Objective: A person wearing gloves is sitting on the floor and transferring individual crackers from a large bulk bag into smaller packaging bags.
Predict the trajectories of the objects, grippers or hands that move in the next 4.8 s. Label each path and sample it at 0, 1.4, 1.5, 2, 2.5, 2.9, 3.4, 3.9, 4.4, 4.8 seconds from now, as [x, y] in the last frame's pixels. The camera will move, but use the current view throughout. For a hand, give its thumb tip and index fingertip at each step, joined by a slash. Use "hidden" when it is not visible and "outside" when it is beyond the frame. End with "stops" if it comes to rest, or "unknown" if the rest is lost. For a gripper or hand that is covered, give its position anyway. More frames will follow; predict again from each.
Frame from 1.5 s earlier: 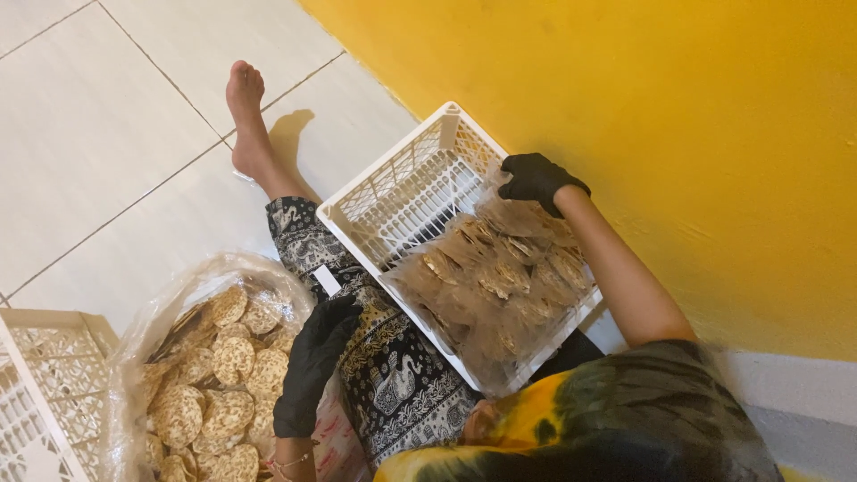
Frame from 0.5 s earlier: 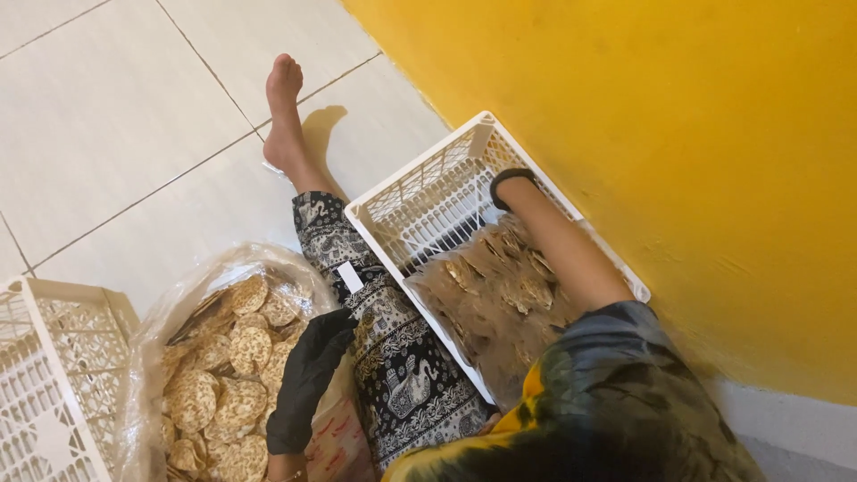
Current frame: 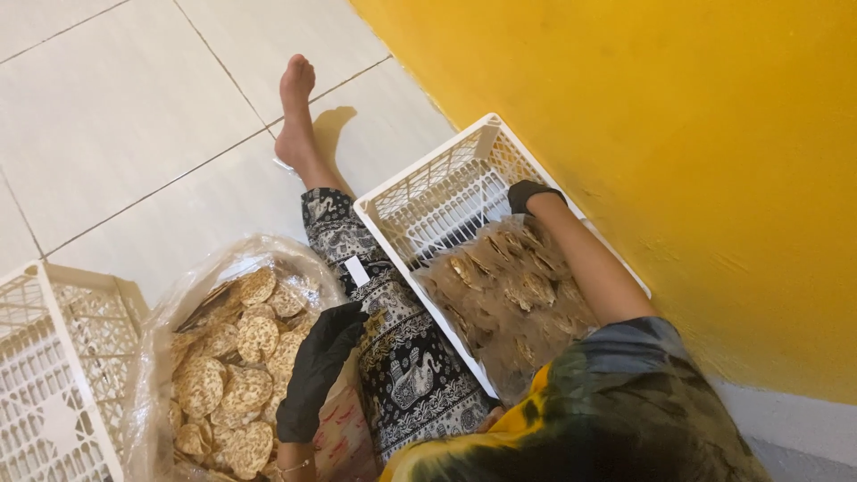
pink-printed pack of plastic bags: [340, 431] [340, 431] [340, 431] [314, 444] outside outside outside outside outside outside
left hand: [351, 337]/[357, 309] [204, 479]/[203, 422] outside/[209, 425] [308, 437]/[277, 413] [286, 472]/[283, 461] outside/[270, 478] outside/[263, 477] [276, 479]/[266, 470] stops
right hand: [519, 212]/[523, 211] [381, 235]/[375, 217] [344, 299]/[340, 285] [312, 402]/[314, 395] [296, 471]/[276, 472] [295, 469]/[262, 465] [291, 441]/[289, 434] [289, 439]/[281, 434] [273, 439]/[265, 440] [262, 430]/[244, 441]

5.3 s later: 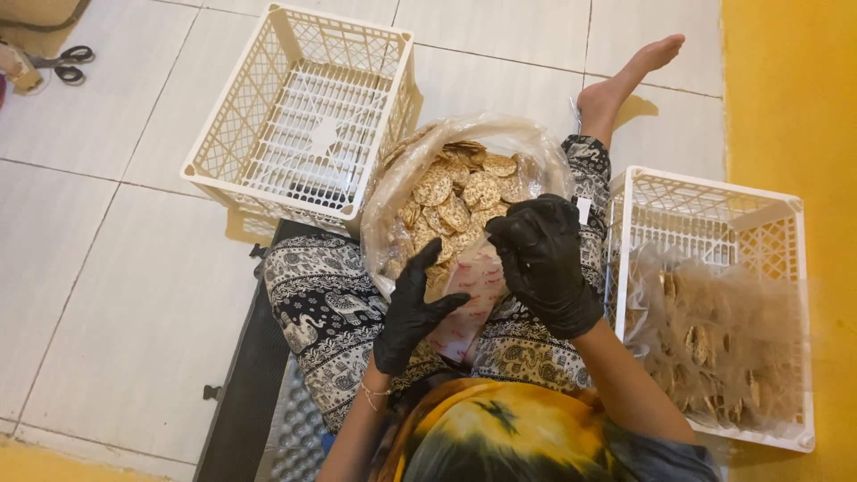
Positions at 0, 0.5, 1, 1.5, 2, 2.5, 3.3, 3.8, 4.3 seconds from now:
small clear plastic bag: [474, 261] [435, 255] [393, 247] [403, 271] [389, 278] [380, 273] [378, 268] [393, 260] [428, 252]
left hand: [472, 294]/[442, 239] [437, 246]/[428, 234] [371, 255]/[370, 243] [381, 258]/[383, 238] [371, 247]/[393, 239] [339, 251]/[350, 243] [319, 247]/[316, 244] [438, 271]/[421, 240] [437, 270]/[430, 248]
right hand: [492, 235]/[485, 229] [446, 255]/[455, 229] [452, 248]/[452, 240] [447, 258]/[453, 259] [442, 268]/[452, 267] [444, 283]/[458, 286] [439, 274]/[449, 272] [427, 271]/[438, 268] [445, 249]/[456, 250]

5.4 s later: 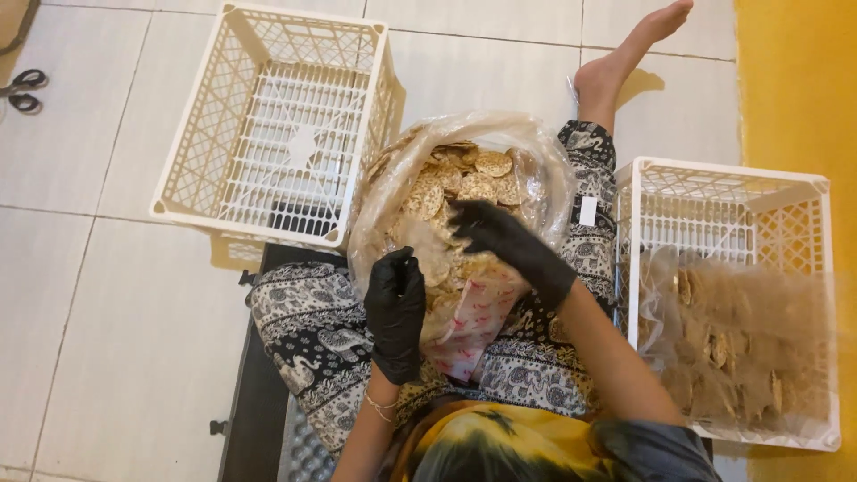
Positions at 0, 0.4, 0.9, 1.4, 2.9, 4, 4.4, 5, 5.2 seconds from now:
small clear plastic bag: [426, 254] [432, 233] [450, 196] [482, 196] [449, 183] [450, 189] [456, 190] [497, 210] [499, 208]
round speckled cracker: [474, 198] [479, 198] [502, 175] [516, 204] [452, 216] [454, 220] [456, 220] hidden hidden
round speckled cracker: hidden hidden hidden hidden [524, 225] [519, 231] [531, 186] [516, 179] [519, 176]
left hand: [412, 261]/[405, 248] [407, 235]/[398, 223] [436, 199]/[435, 186] [482, 190]/[482, 176] [436, 167]/[432, 157] [434, 174]/[432, 160] [447, 174]/[442, 162] [487, 186]/[486, 184] [487, 182]/[485, 183]
right hand: [463, 235]/[452, 205] [480, 209]/[494, 199] [519, 172]/[525, 170] [531, 202]/[544, 196] [509, 201]/[506, 193] [511, 230]/[511, 216] [540, 175]/[545, 174] [529, 175]/[547, 168] [534, 175]/[551, 170]

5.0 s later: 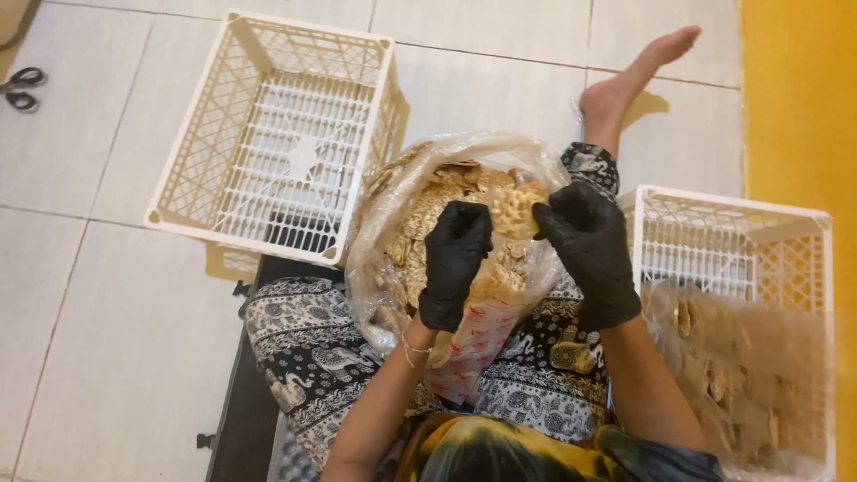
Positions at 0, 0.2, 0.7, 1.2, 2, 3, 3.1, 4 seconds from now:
small clear plastic bag: [495, 241] [498, 240] [503, 243] [501, 261] [496, 222] [493, 219] [489, 222] [502, 215]
round speckled cracker: [517, 212] [520, 208] [509, 218] [503, 266] [506, 227] [491, 226] [484, 229] [501, 219]
left hand: [487, 216]/[486, 214] [487, 213]/[485, 213] [500, 220]/[494, 216] [495, 220]/[488, 212] [454, 228]/[455, 221] [433, 221]/[430, 203] [423, 227]/[408, 200] [441, 226]/[436, 207]
right hand: [530, 209]/[549, 203] [535, 209]/[552, 205] [514, 207]/[526, 210] [490, 241]/[494, 236] [530, 214]/[530, 214] [513, 213]/[508, 209] [508, 217]/[505, 213] [523, 210]/[520, 210]

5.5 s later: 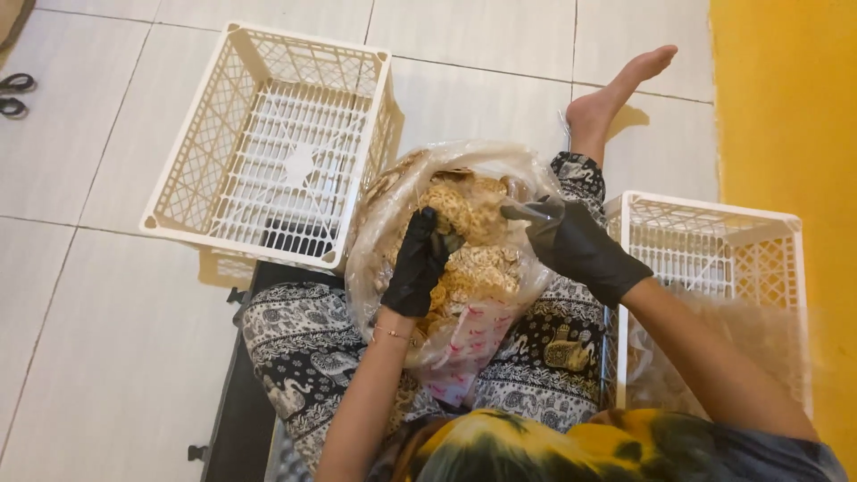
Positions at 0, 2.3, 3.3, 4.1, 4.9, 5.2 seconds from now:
small clear plastic bag: [482, 214] [477, 214] [458, 242] [457, 244] [471, 239] [474, 244]
round speckled cracker: hidden hidden hidden [499, 252] [489, 218] [479, 224]
left hand: [429, 217]/[435, 216] [422, 222]/[430, 203] [438, 217]/[457, 213] [443, 242]/[458, 207] [457, 226]/[470, 195] [468, 226]/[480, 196]
right hand: [526, 234]/[516, 217] [505, 208]/[490, 192] [481, 241]/[464, 226] [490, 254]/[498, 249] [498, 234]/[506, 237] [467, 231]/[473, 222]

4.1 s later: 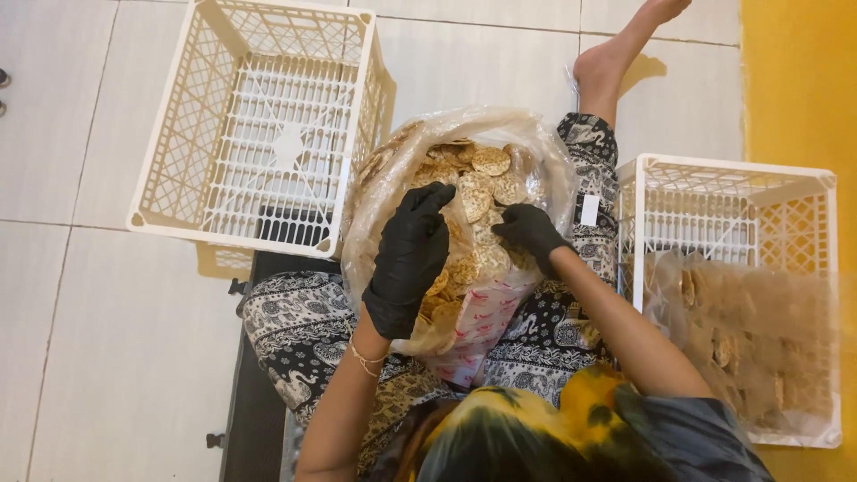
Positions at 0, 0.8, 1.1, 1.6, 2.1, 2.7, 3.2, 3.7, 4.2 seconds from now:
small clear plastic bag: [453, 230] [468, 223] [472, 227] [463, 221] [458, 221] [457, 226] [477, 209] [497, 211] [497, 212]
round speckled cracker: [501, 230] [485, 201] [476, 206] hidden hidden hidden hidden hidden hidden
left hand: [437, 229]/[451, 191] [452, 211]/[463, 176] [463, 211]/[475, 177] [459, 212]/[467, 175] [449, 208]/[456, 173] [451, 206]/[456, 172] [421, 206]/[447, 204] [441, 207]/[458, 197] [456, 234]/[451, 204]
right hand: [491, 233]/[500, 227] [495, 218]/[504, 220] [464, 213]/[470, 204] [460, 209]/[467, 202] [455, 216]/[461, 212] [465, 226]/[462, 216] [498, 211]/[487, 197] [498, 208]/[500, 207] [498, 213]/[499, 211]

